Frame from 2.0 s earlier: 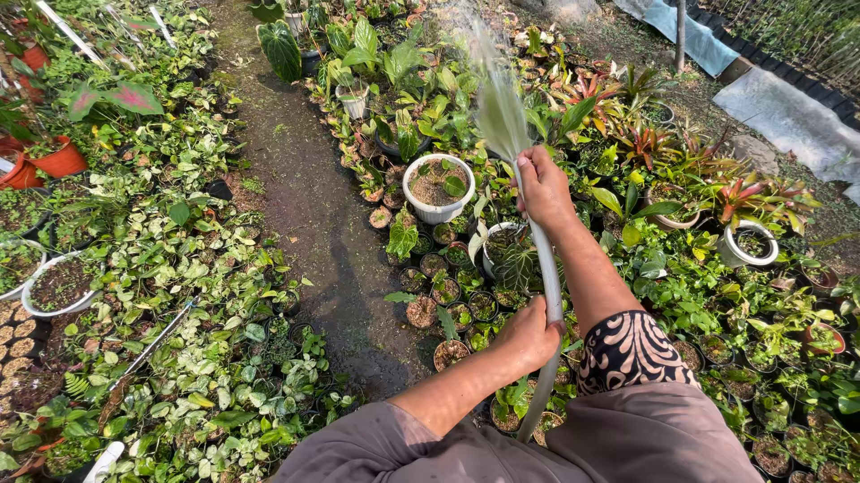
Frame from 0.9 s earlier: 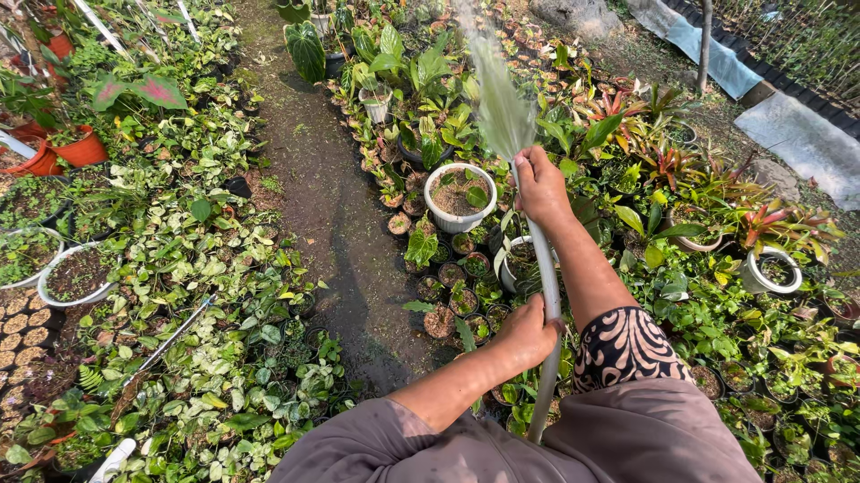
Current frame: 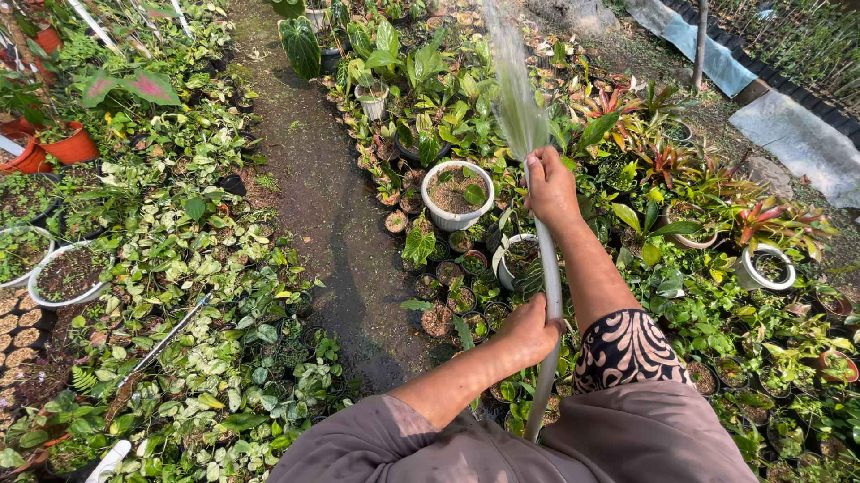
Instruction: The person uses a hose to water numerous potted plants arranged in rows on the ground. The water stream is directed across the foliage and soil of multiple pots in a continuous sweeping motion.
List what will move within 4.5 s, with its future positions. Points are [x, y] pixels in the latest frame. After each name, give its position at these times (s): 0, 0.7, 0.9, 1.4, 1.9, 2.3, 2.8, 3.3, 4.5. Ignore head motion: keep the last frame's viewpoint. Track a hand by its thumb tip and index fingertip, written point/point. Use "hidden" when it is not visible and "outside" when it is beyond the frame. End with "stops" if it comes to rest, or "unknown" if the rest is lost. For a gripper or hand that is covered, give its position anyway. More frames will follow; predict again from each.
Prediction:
gray garden hose: [551, 275] [561, 275] [563, 277] [566, 281] [570, 293] [577, 307] [596, 325] [615, 328] [629, 334]
left hand: [560, 321]/[552, 313] [569, 321]/[560, 314] [571, 322]/[563, 316] [572, 328]/[563, 316] [577, 339]/[565, 327] [583, 356]/[572, 340] [601, 375]/[587, 365] [613, 378]/[607, 364] [631, 386]/[621, 370]
right hand: [530, 160]/[529, 161] [545, 161]/[544, 163] [548, 161]/[546, 164] [552, 166]/[550, 166] [557, 176]/[555, 176] [570, 194]/[568, 195] [594, 210]/[591, 210] [618, 209]/[614, 211] [629, 211]/[624, 212]

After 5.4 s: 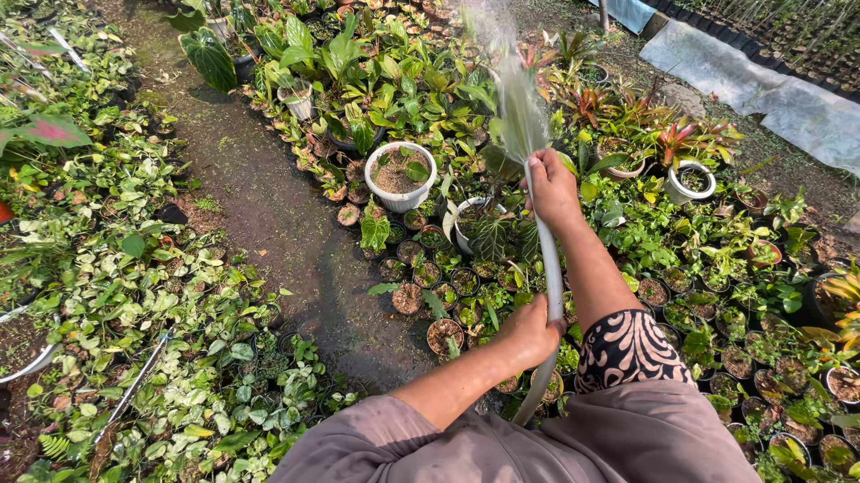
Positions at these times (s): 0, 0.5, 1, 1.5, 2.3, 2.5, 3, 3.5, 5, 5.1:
gray garden hose: [554, 278] [527, 307] [551, 315] [571, 320] [597, 333] [603, 339] [614, 353] [601, 335] [576, 331] [572, 331]
left hand: [561, 324]/[548, 314] [539, 353]/[526, 342] [555, 364]/[544, 352] [577, 369]/[563, 354] [596, 384]/[588, 368] [601, 392]/[592, 376] [612, 407]/[603, 385] [603, 386]/[594, 369] [585, 385]/[572, 373] [583, 384]/[571, 370]
right hand: [531, 159]/[528, 162] [497, 187]/[496, 188] [534, 193]/[531, 193] [564, 195]/[559, 197] [597, 208]/[592, 209] [607, 216]/[602, 219] [622, 228]/[618, 228] [599, 205]/[594, 207] [557, 207]/[552, 208] [549, 207]/[545, 208]

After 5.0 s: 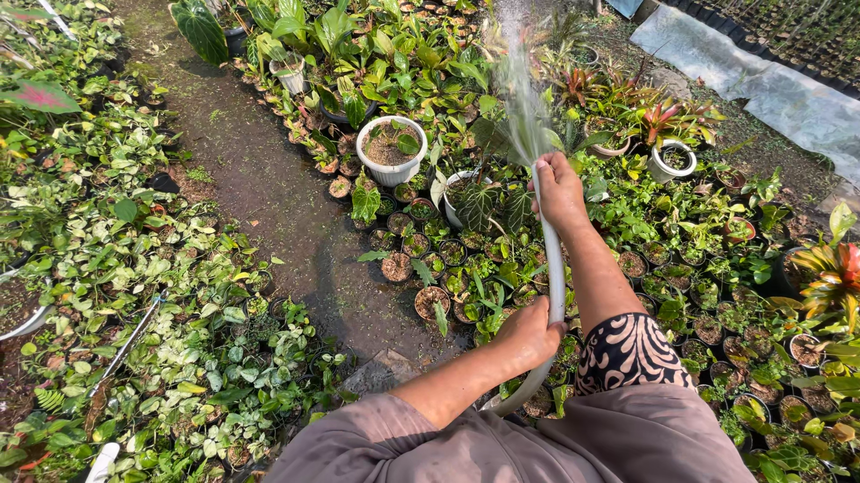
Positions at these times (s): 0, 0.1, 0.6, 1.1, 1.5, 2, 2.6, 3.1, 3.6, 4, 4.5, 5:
gray garden hose: [556, 278] [553, 278] [515, 264] [457, 228] [433, 204] [441, 193] [467, 204] [477, 202] [464, 191] [452, 195] [454, 198] [457, 200]
left hand: [564, 325]/[552, 316] [562, 324]/[552, 314] [529, 310]/[516, 299] [475, 267]/[465, 258] [449, 243]/[442, 237] [460, 230]/[450, 225] [484, 241]/[476, 235] [496, 239]/[485, 234] [482, 230]/[473, 226] [475, 231]/[464, 229] stops
right hand: [540, 163]/[536, 166] [533, 163]/[529, 165] [476, 150]/[472, 154] [403, 114]/[402, 115] [376, 91]/[378, 92] [386, 84]/[388, 87] [416, 102]/[417, 106] [430, 97]/[430, 101] [410, 84]/[411, 90] [394, 91]/[395, 95] [401, 97]/[402, 102] [408, 97]/[410, 100]

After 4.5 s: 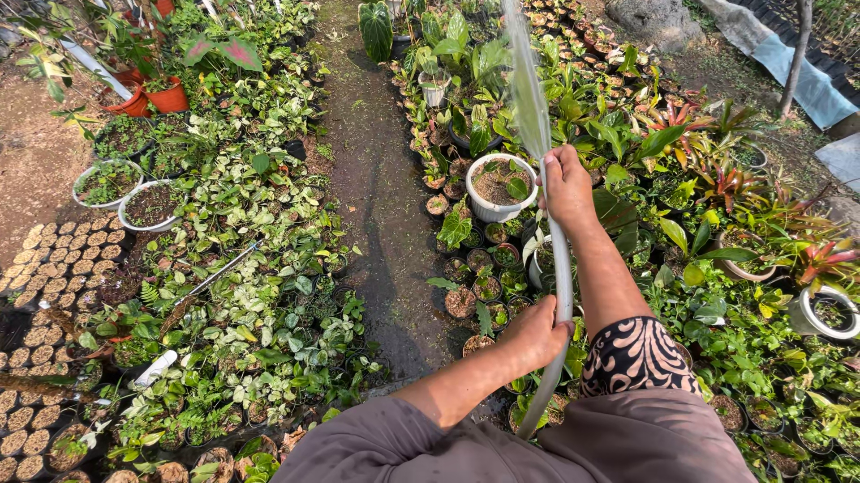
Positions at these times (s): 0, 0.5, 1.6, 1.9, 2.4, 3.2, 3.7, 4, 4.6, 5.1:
gray garden hose: [563, 276] [565, 279] [581, 293] [584, 291] [581, 284] [584, 297] [587, 298] [588, 295] [574, 291] [530, 277]
left hand: [571, 323]/[560, 314] [570, 326]/[561, 313] [580, 342]/[570, 329] [584, 341]/[575, 327] [582, 332]/[573, 323] [583, 344]/[574, 333] [585, 345]/[580, 328] [584, 341]/[576, 330] [571, 337]/[564, 326] [536, 324]/[527, 315]
right hand: [548, 157]/[547, 161] [556, 159]/[556, 162] [584, 172]/[583, 177] [589, 167]/[587, 172] [582, 160]/[580, 163] [593, 180]/[591, 183] [600, 182]/[599, 187] [601, 176]/[598, 182] [580, 173]/[577, 179] [520, 160]/[520, 163]

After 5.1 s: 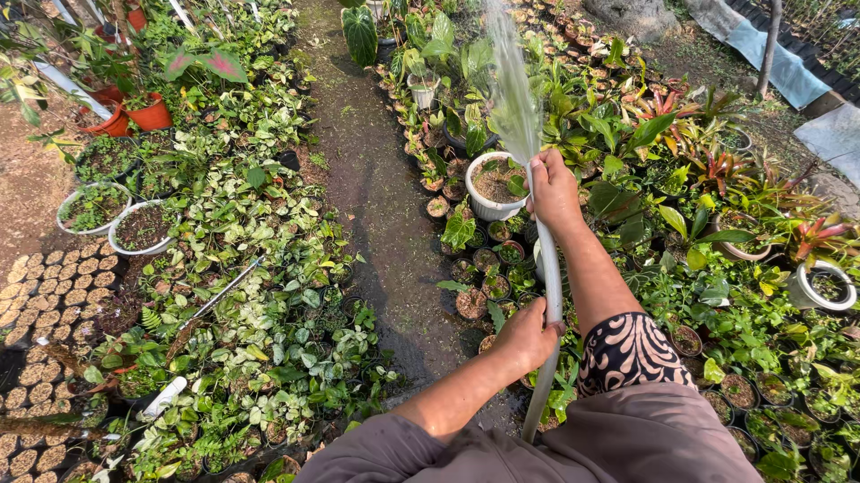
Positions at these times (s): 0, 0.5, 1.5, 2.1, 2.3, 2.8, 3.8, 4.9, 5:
gray garden hose: [552, 278] [516, 270] [535, 265] [548, 263] [550, 262] [553, 261] [546, 263] [517, 264] [515, 264]
left hand: [562, 325]/[551, 316] [528, 318]/[515, 309] [548, 313]/[540, 303] [563, 309]/[553, 296] [563, 308]/[553, 295] [567, 308]/[556, 297] [560, 309]/[552, 298] [536, 309]/[526, 300] [533, 309]/[524, 301]
right hand: [533, 162]/[532, 165] [487, 158]/[488, 161] [510, 154]/[508, 157] [523, 152]/[521, 153] [526, 151]/[523, 154] [527, 152]/[526, 155] [519, 153]/[517, 156] [480, 161]/[478, 165] [475, 161]/[474, 165]

